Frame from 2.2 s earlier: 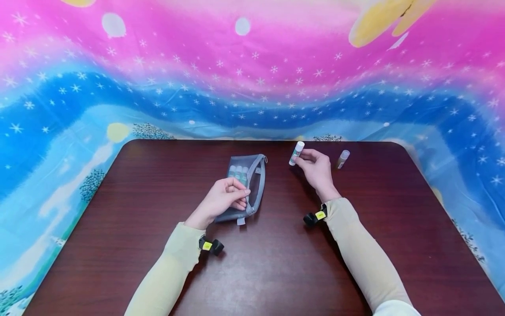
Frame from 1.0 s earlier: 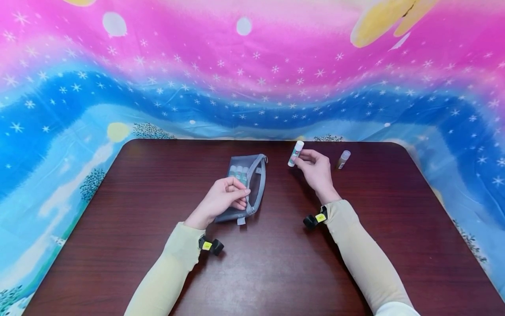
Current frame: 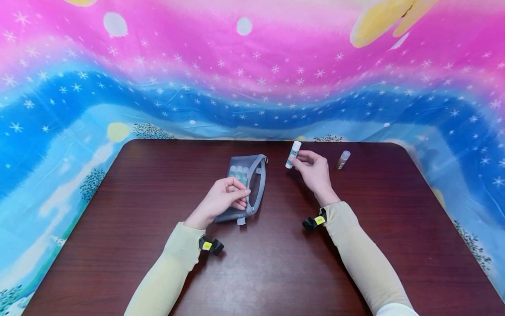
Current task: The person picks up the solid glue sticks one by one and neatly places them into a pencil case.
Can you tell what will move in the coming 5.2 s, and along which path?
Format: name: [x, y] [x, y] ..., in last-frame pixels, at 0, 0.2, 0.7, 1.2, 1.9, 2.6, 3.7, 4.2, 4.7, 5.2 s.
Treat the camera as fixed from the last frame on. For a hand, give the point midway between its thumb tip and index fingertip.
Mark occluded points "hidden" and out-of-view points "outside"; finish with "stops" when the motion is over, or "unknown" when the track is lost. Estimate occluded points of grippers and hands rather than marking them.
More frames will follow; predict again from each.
white and green glue stick: [293, 154] [292, 155] [290, 157] [287, 159] [284, 162] [280, 165] [276, 170] [273, 172] [269, 175] [266, 178]
right hand: [296, 156] [295, 157] [292, 158] [290, 159] [286, 161] [283, 165] [279, 170] [276, 171] [271, 173] [269, 176]

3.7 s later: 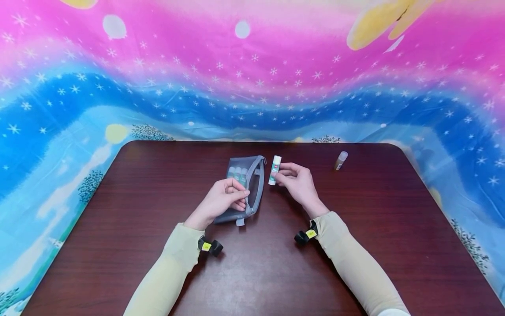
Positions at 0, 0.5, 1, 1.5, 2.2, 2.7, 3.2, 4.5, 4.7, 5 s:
white and green glue stick: [275, 170] [272, 172] [267, 176] [264, 178] [249, 180] stops
right hand: [278, 170] [274, 172] [270, 174] [267, 177] [264, 179] [265, 178] [268, 177] [282, 171] [285, 170] [290, 169]

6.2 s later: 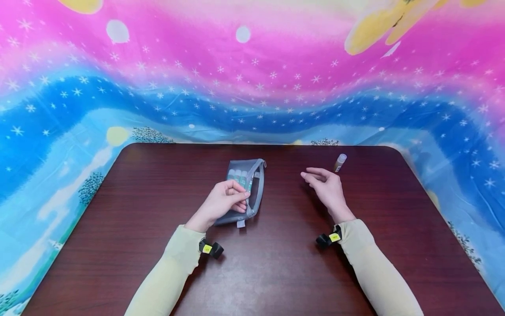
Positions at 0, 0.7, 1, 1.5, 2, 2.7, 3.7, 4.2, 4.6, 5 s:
right hand: [308, 171] [321, 172] [326, 173] [336, 172] [342, 170] [344, 167] [340, 165] [337, 164] stops

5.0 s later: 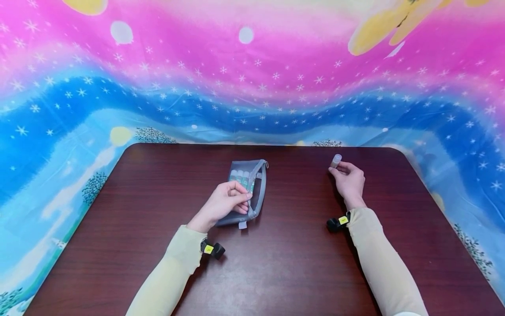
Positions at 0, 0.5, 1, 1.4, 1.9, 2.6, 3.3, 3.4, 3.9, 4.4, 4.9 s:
brown glue stick with translucent cap: [335, 163] [335, 163] [334, 163] [333, 163] [328, 162] [316, 161] [309, 161] [308, 161] [302, 162] [298, 164] [293, 164]
right hand: [336, 165] [337, 165] [336, 165] [334, 165] [329, 163] [318, 162] [311, 163] [310, 163] [304, 164] [299, 165] [294, 165]

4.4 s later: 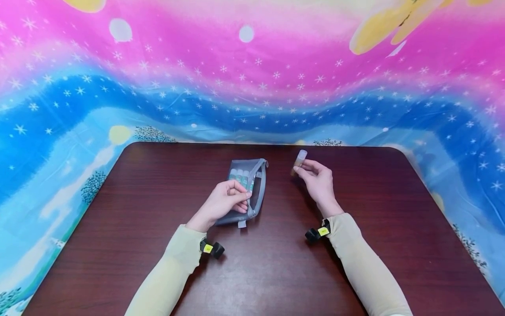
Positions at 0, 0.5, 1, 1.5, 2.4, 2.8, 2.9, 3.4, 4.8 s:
brown glue stick with translucent cap: [298, 163] [293, 164] [289, 163] [287, 164] [279, 170] [277, 172] [276, 173] [272, 176] [256, 185]
right hand: [299, 165] [294, 165] [291, 164] [289, 165] [282, 170] [279, 172] [279, 173] [275, 175] [268, 180]

